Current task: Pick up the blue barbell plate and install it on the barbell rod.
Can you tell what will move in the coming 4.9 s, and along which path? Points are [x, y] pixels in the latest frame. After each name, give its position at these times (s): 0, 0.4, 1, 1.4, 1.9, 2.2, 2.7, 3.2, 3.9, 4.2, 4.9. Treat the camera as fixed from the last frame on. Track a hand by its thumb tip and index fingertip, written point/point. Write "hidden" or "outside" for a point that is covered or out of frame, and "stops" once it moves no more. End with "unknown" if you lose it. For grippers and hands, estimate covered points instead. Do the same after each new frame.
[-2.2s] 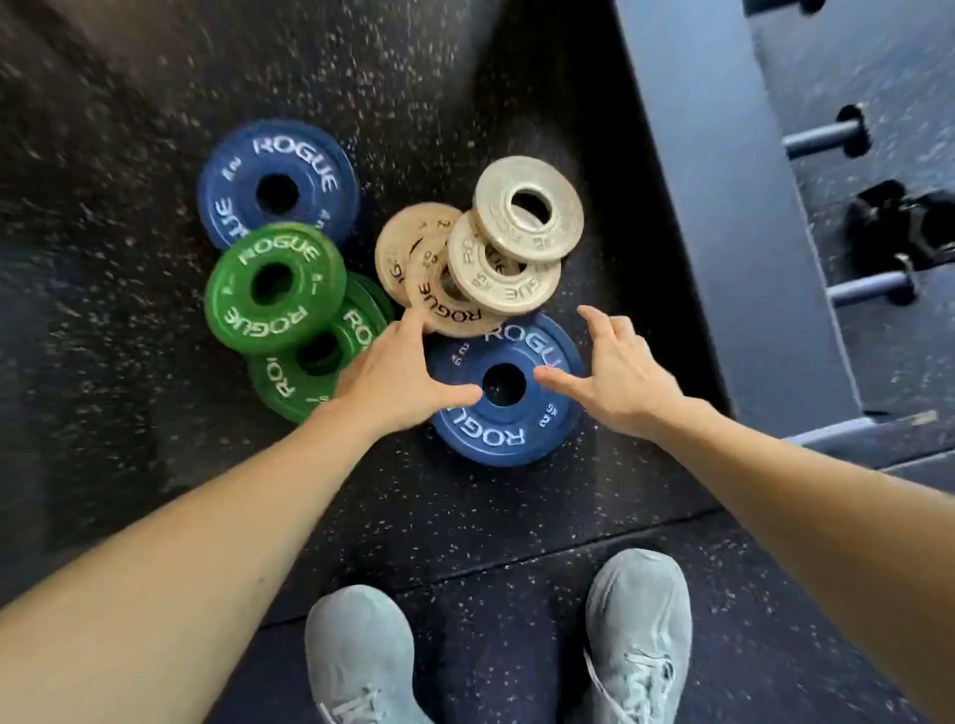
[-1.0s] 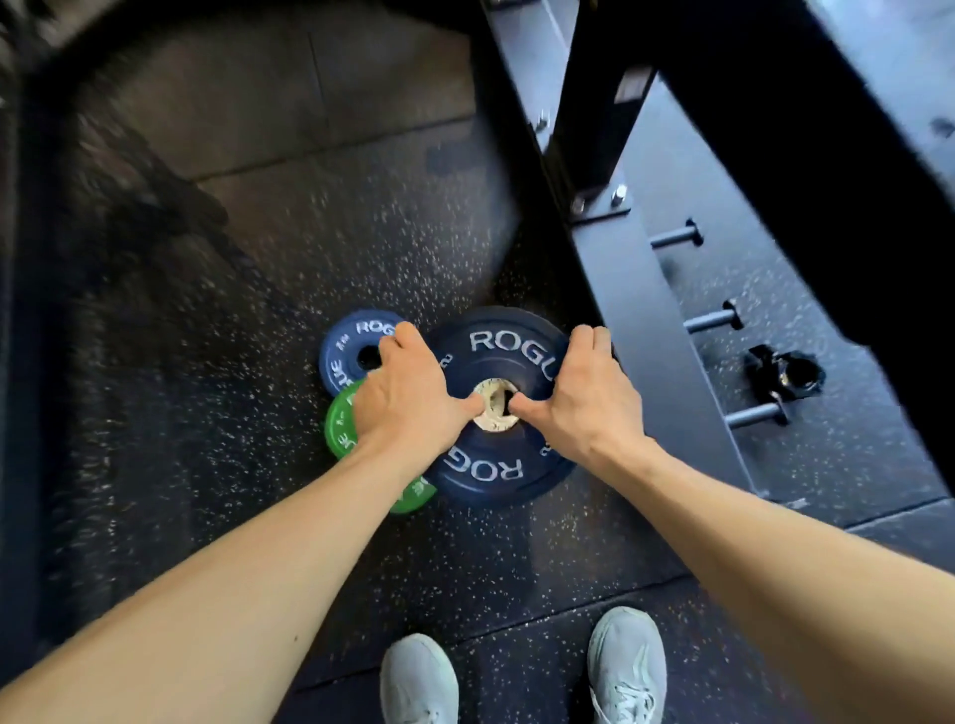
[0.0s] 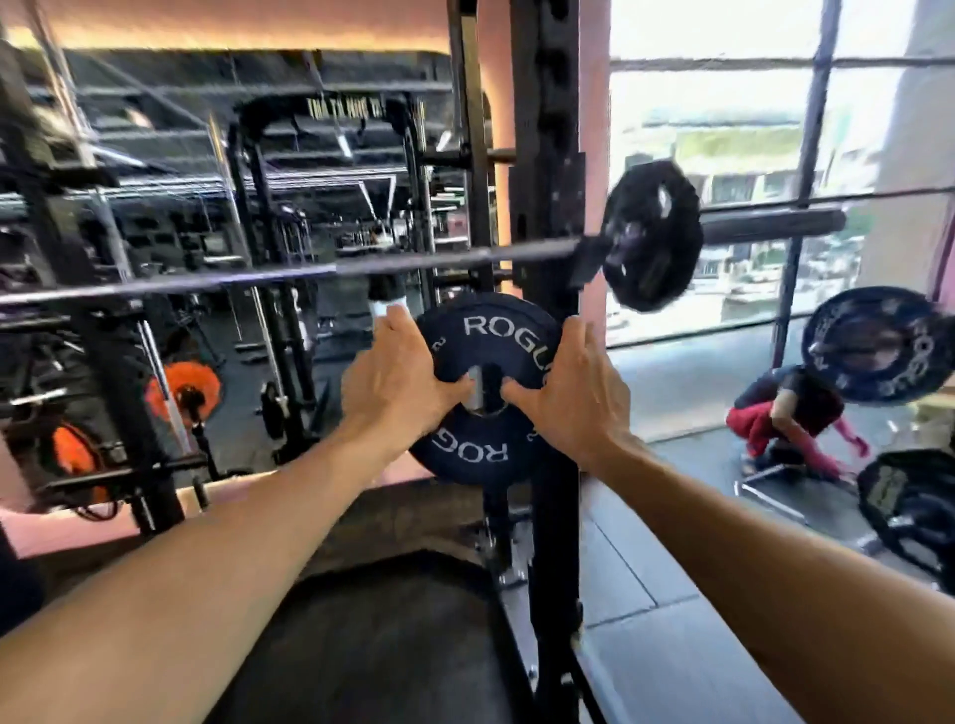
blue Rogue 2 kg plate: [486, 388] [562, 193] outside outside outside outside outside [837, 198] [701, 210] [650, 217] [564, 228]
left hand: [482, 371]/[406, 321] [539, 183]/[429, 91] outside outside outside outside outside/[942, 144] [823, 196]/[808, 175] [693, 206]/[678, 190] [643, 215]/[630, 198] [564, 225]/[554, 205]
right hand: [499, 377]/[556, 334] [568, 185]/[663, 118] outside outside outside outside outside [830, 198]/[839, 186] [696, 209]/[696, 200] [649, 217]/[647, 209] [565, 227]/[556, 220]

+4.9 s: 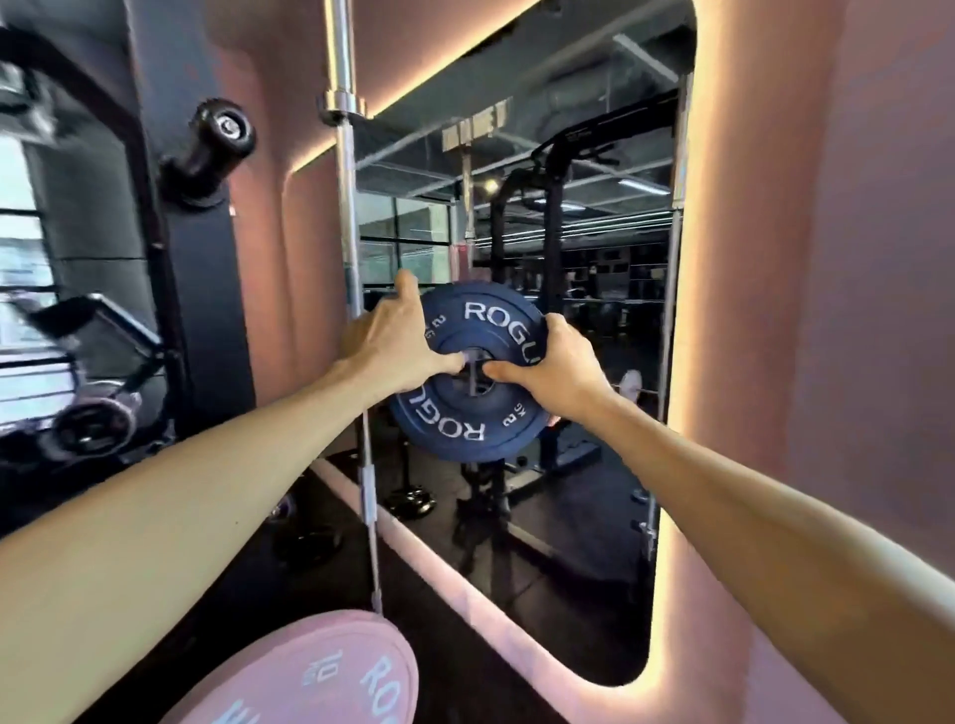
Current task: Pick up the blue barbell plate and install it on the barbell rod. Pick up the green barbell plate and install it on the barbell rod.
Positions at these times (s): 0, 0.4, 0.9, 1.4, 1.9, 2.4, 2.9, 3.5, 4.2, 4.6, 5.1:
blue Rogue 2 kg plate: [475, 372] [398, 392] [307, 474] [282, 504] [270, 490] [249, 457] [239, 443] [247, 441] [262, 450] hidden hidden
left hand: [470, 360]/[409, 290] [386, 386]/[309, 331] [291, 461]/[192, 409] [249, 487]/[176, 456] [211, 475]/[183, 449] [206, 446]/[175, 423] [199, 435]/[169, 410] [199, 438]/[151, 402] outside unknown
right hand: [478, 367]/[523, 332] [392, 394]/[425, 359] [305, 465]/[338, 410] [290, 496]/[322, 441] [302, 466]/[308, 439] [278, 440]/[286, 417] [268, 433]/[278, 410] [271, 425]/[279, 391] outside unknown

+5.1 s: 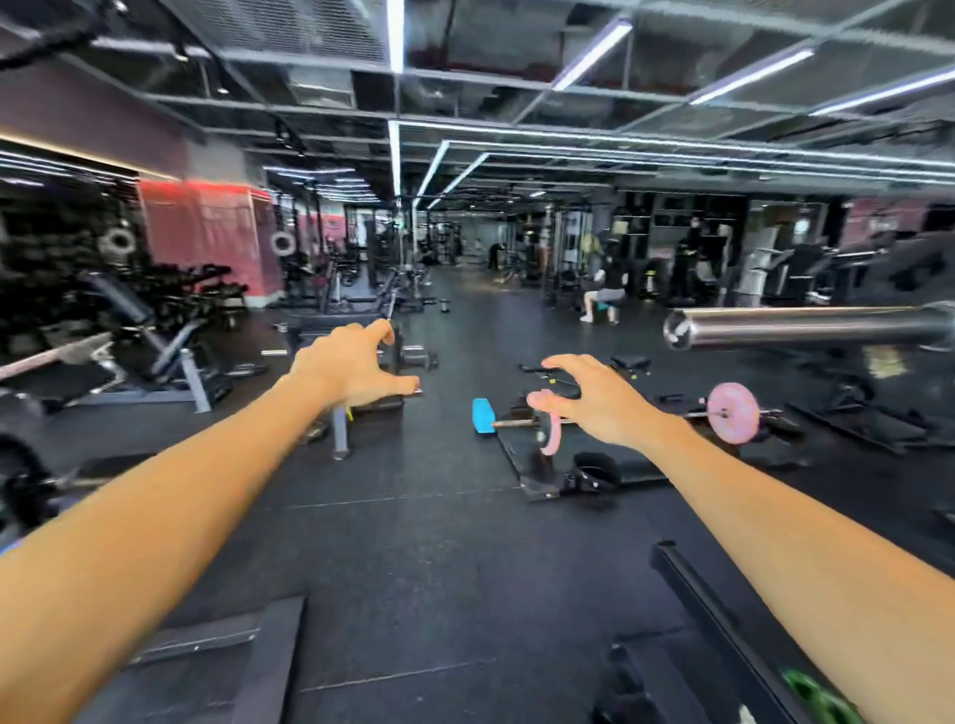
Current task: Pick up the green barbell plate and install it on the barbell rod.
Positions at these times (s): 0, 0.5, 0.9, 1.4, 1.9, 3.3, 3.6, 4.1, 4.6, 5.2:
left hand: [422, 383]/[390, 346] [410, 336]/[387, 312] [437, 310]/[420, 293] [480, 286]/[473, 273] [557, 283]/[556, 273] [805, 310]/[828, 305] [872, 329]/[901, 321] [954, 369]/outside outside [941, 628]/outside
right hand: [529, 395]/[541, 361] [482, 342]/[493, 320] [492, 313]/[501, 297] [523, 288]/[539, 279] [593, 285]/[614, 280] [829, 320]/[872, 323] [880, 339]/[930, 348] [919, 377]/outside outside [927, 640]/[943, 678]

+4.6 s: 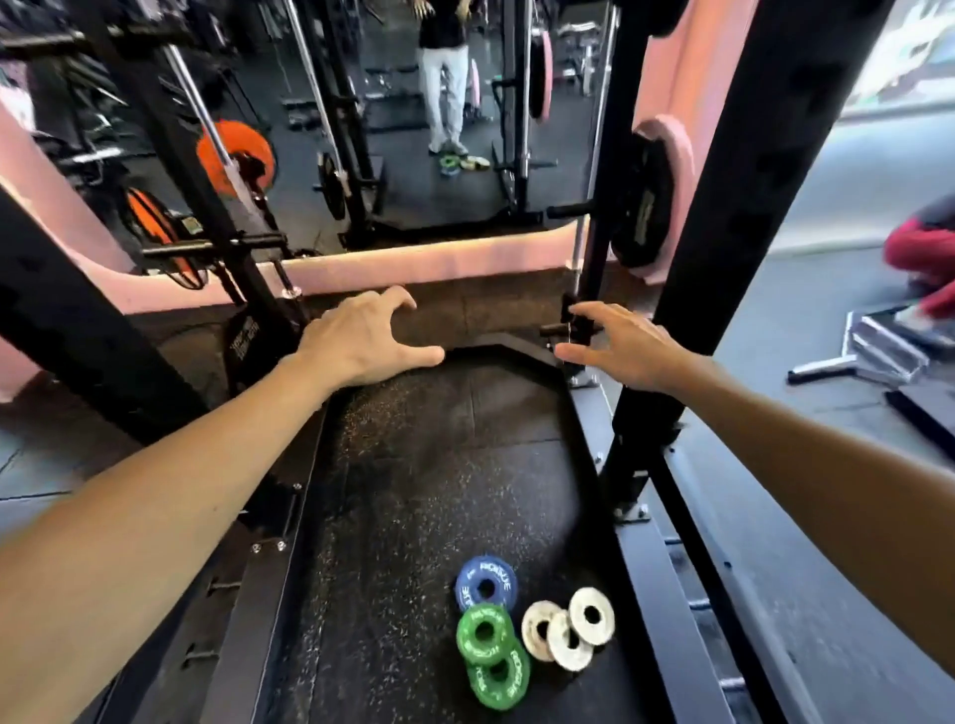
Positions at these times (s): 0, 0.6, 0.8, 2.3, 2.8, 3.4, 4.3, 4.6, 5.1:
green Rogue 1 kg plate: [485, 633] [485, 633] [485, 633] [471, 490] [459, 296] [420, 63] outside outside hidden
left hand: [449, 351]/[416, 306] [477, 516]/[463, 488] [472, 574]/[460, 547] [445, 496]/[442, 487] [416, 312]/[410, 298] [356, 105]/[339, 76] [321, 23]/outside outside unknown
right hand: [554, 346]/[569, 305] [506, 509]/[520, 485] [498, 567]/[511, 545] [495, 496]/[500, 479] [495, 313]/[500, 285] [487, 89]/[492, 33] [522, 5]/outside outside unknown

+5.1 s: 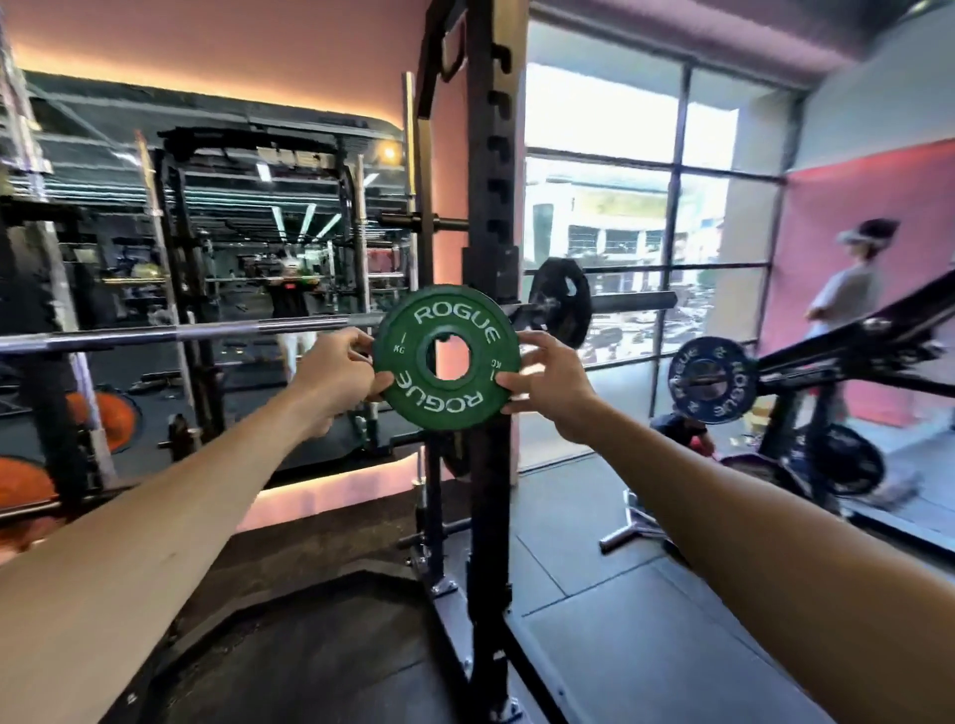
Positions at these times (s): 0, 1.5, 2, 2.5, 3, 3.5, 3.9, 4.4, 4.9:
green Rogue 1 kg plate: [448, 357] outside [897, 307] [774, 290] [691, 287] [627, 280] [587, 282] [535, 278] [486, 277]
left hand: [395, 379]/[391, 358] outside [853, 315]/[853, 304] [748, 297]/[749, 288] [672, 291]/[674, 284] [614, 284]/[614, 279] [575, 285]/[576, 280] [523, 282]/[524, 277] [482, 281]/[484, 276]
right hand: [507, 381]/[514, 344] outside [931, 320]/[936, 304] [795, 301]/[794, 289] [705, 295]/[705, 285] [638, 288]/[638, 279] [598, 288]/[597, 281] [543, 285]/[541, 278] [492, 282]/[487, 276]

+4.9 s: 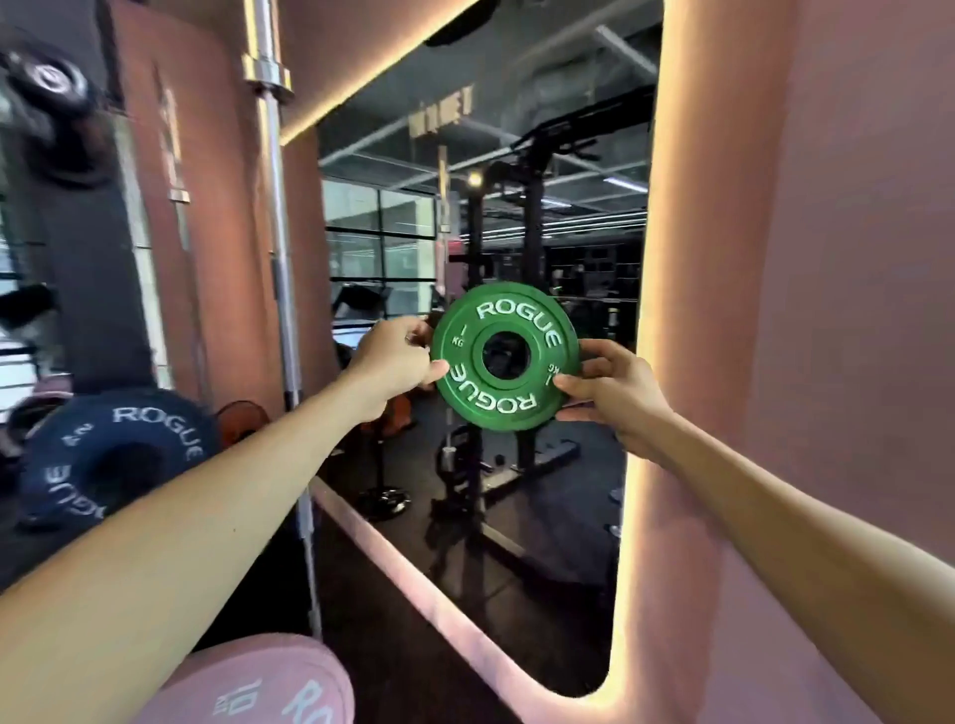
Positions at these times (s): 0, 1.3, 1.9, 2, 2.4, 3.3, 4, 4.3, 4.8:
green Rogue 1 kg plate: [506, 355] [32, 170] [21, 53] [30, 60] [40, 96] [47, 129] [52, 134] [52, 134] hidden
left hand: [441, 368]/[437, 350] outside outside outside outside outside outside outside unknown
right hand: [556, 384]/[563, 353] [177, 234]/[183, 190] [158, 141]/[163, 103] [160, 137]/[167, 110] [154, 136]/[159, 136] [142, 182]/[152, 187] [18, 384]/[28, 330] outside unknown

